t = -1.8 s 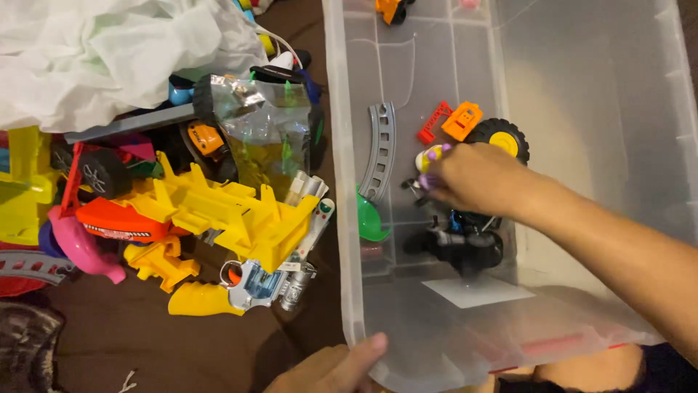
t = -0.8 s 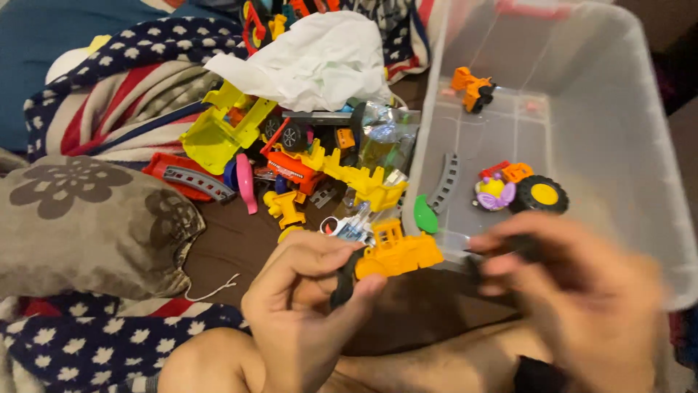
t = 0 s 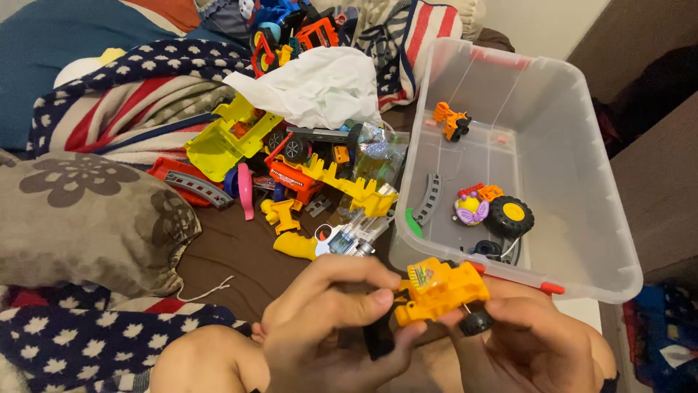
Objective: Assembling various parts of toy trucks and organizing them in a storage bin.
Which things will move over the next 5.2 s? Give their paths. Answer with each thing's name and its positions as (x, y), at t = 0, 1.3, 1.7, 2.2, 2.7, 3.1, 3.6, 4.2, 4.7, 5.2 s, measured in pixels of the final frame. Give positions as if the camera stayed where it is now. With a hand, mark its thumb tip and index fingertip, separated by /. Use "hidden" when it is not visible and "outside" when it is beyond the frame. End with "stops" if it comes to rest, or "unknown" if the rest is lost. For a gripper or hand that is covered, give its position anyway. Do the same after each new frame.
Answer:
small yellow toy road roller: (434, 295) (398, 336) (405, 327) (392, 267) (372, 249) (397, 254) (396, 265) (404, 286) (380, 283) (361, 293)
small black wheel pair on axle: (471, 309) (405, 342) (412, 334) (407, 271) (412, 279) (457, 244) (435, 266) (431, 280) (408, 289) (382, 310)
left hand: (419, 318)/(378, 296) (418, 327)/(384, 292) (435, 327)/(384, 299) (387, 286)/(383, 246) (382, 275)/(372, 232) (363, 246)/(387, 222) (363, 271)/(375, 255) (362, 294)/(377, 276) (379, 317)/(366, 254) (346, 324)/(370, 270)
right hand: (459, 312)/(512, 300) (421, 350)/(433, 354) (407, 365)/(425, 342) (424, 294)/(427, 259) (424, 281)/(408, 265) (456, 275)/(495, 239) (442, 298)/(461, 278) (445, 318)/(507, 279) (405, 295)/(432, 244) (381, 311)/(405, 255)

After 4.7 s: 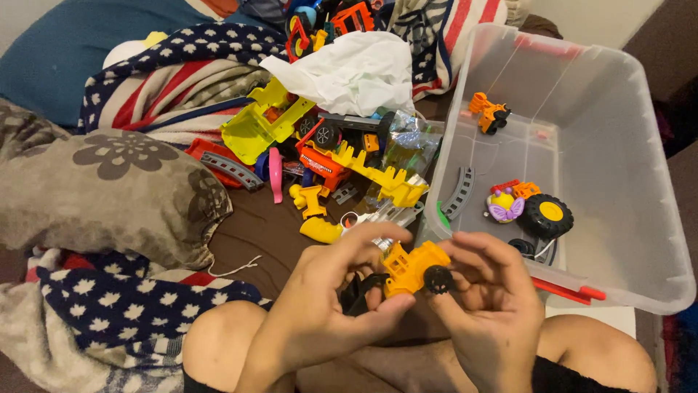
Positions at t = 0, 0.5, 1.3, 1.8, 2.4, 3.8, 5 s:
small yellow toy road roller: (410, 270) (389, 280) (360, 295) (358, 295) (349, 291) (336, 289) (308, 270)
small black wheel pair on axle: (438, 278) (410, 297) (370, 302) (358, 304) (349, 301) hidden hidden
left hand: (409, 302)/(398, 240) (375, 307)/(402, 256) (351, 287)/(359, 281) (344, 285)/(346, 284) (335, 279)/(340, 276) (322, 274)/(313, 256) (296, 247)/(294, 239)
right hand: (433, 284)/(465, 235) (407, 300)/(435, 245) (350, 311)/(363, 288) (365, 303)/(365, 290) (354, 301)/(357, 289) (343, 299)/(343, 284) (317, 277)/(318, 266)

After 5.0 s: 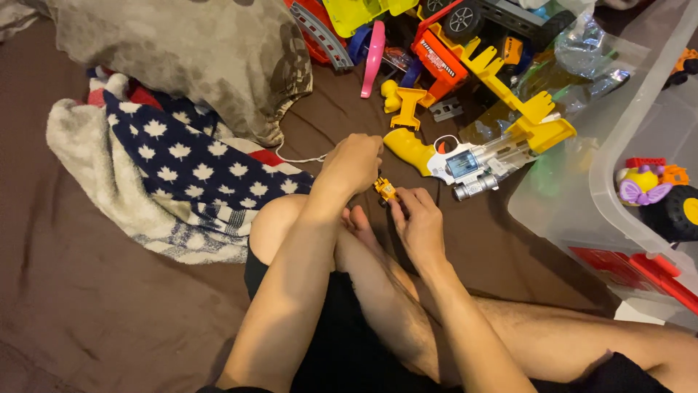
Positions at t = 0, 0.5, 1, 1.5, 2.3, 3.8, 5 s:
small yellow toy road roller: (385, 190) (403, 212) (401, 211) (432, 210) (469, 178) (489, 224) (498, 218)
small black wheel pair on axle: hidden (405, 228) (403, 224) (422, 231) (447, 197) (475, 242) (461, 228)
left hand: (379, 161)/(378, 151) (360, 182)/(378, 169) (363, 181)/(375, 170) (434, 218)/(452, 189) (461, 164)/(459, 172) (460, 239)/(489, 202) (479, 237)/(509, 190)
right hand: (393, 201)/(397, 189) (415, 228)/(416, 215) (411, 225)/(414, 214) (444, 221)/(440, 214) (480, 216)/(473, 209) (500, 265)/(543, 241) (475, 259)/(518, 242)

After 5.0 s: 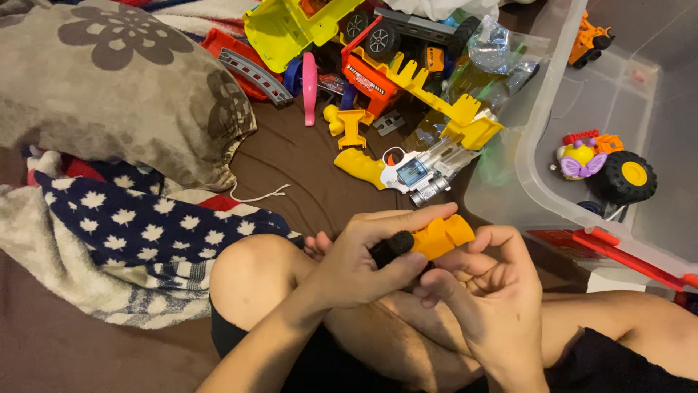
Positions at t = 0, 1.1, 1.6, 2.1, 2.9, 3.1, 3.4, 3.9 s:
small yellow toy road roller: (436, 238) (431, 233) (433, 235) (432, 235) (430, 235) (428, 233) (424, 227) (475, 256)
small black wheel pair on axle: (409, 250) (421, 257) (420, 258) (417, 261) (418, 255) (418, 258) (419, 258) (461, 282)
left hand: (422, 260)/(441, 209) (421, 272)/(433, 204) (421, 289)/(435, 206) (420, 269)/(436, 207) (420, 285)/(437, 205) (418, 284)/(437, 204) (413, 269)/(427, 204) (439, 272)/(506, 257)
right hand: (431, 274)/(466, 251) (446, 274)/(466, 252) (441, 282)/(473, 254) (438, 279)/(469, 254) (432, 280)/(457, 250) (431, 286)/(451, 248) (440, 277)/(450, 245) (480, 274)/(479, 224)

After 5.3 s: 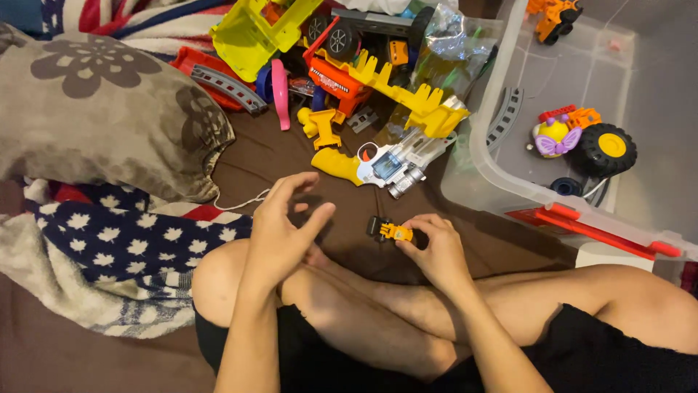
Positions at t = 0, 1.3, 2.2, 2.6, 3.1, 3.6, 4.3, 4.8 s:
small yellow toy road roller: (394, 231) (374, 221) (353, 218) (350, 216) (349, 216) (345, 217) (553, 140) (520, 176)
left hand: (330, 207)/(315, 176) (338, 215)/(333, 191) (304, 188)/(300, 173) (326, 207)/(316, 190) (318, 202)/(310, 194) (316, 196)/(309, 190) (359, 200)/(352, 188) (359, 153)/(337, 111)
right hand: (400, 243)/(406, 226) (371, 237)/(374, 218) (363, 237)/(367, 221) (362, 235)/(363, 218) (361, 234)/(363, 218) (361, 237)/(363, 222) (600, 145)/(625, 137) (583, 159)/(589, 149)

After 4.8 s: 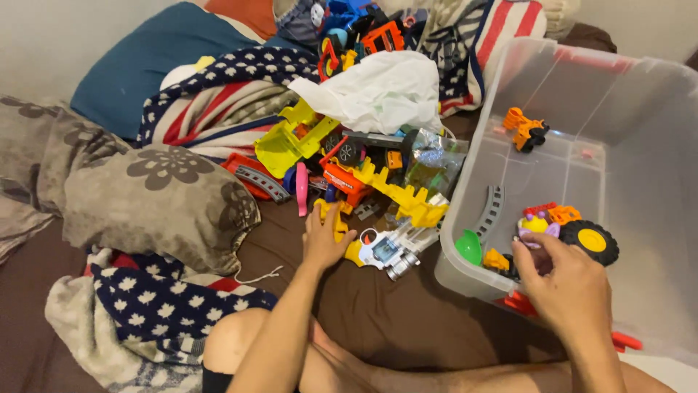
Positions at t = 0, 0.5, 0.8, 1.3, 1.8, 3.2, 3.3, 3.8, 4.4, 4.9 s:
small yellow toy road roller: (498, 262) (498, 262) (498, 262) (498, 262) (498, 262) (498, 262) (498, 262) (498, 262) (514, 240) (413, 221)
yellow toy dump truck bed: (333, 217) (337, 215) (338, 222) (341, 216) (448, 202) (502, 197) (542, 202) (549, 171) stops
yellow toy truck cab and chassis: hidden hidden hidden hidden hidden (336, 162) (343, 169) (399, 210) (419, 206) (448, 218)
left hand: (355, 235)/(337, 201) (350, 243)/(335, 204) (351, 248)/(345, 221) (347, 218)/(330, 208) (408, 207)/(418, 172) (336, 181)/(315, 170) (338, 188)/(316, 173) (389, 211)/(385, 184) (422, 222)/(407, 193) (434, 232)/(433, 201)
right hand: (517, 247)/(525, 239) (511, 259)/(518, 249) (514, 269)/(517, 257) (536, 260)/(540, 242) (469, 205)/(464, 187) (519, 204)/(528, 184) (560, 206)/(565, 188) (490, 217)/(494, 207) (526, 245)/(521, 230) (472, 235)/(466, 213)

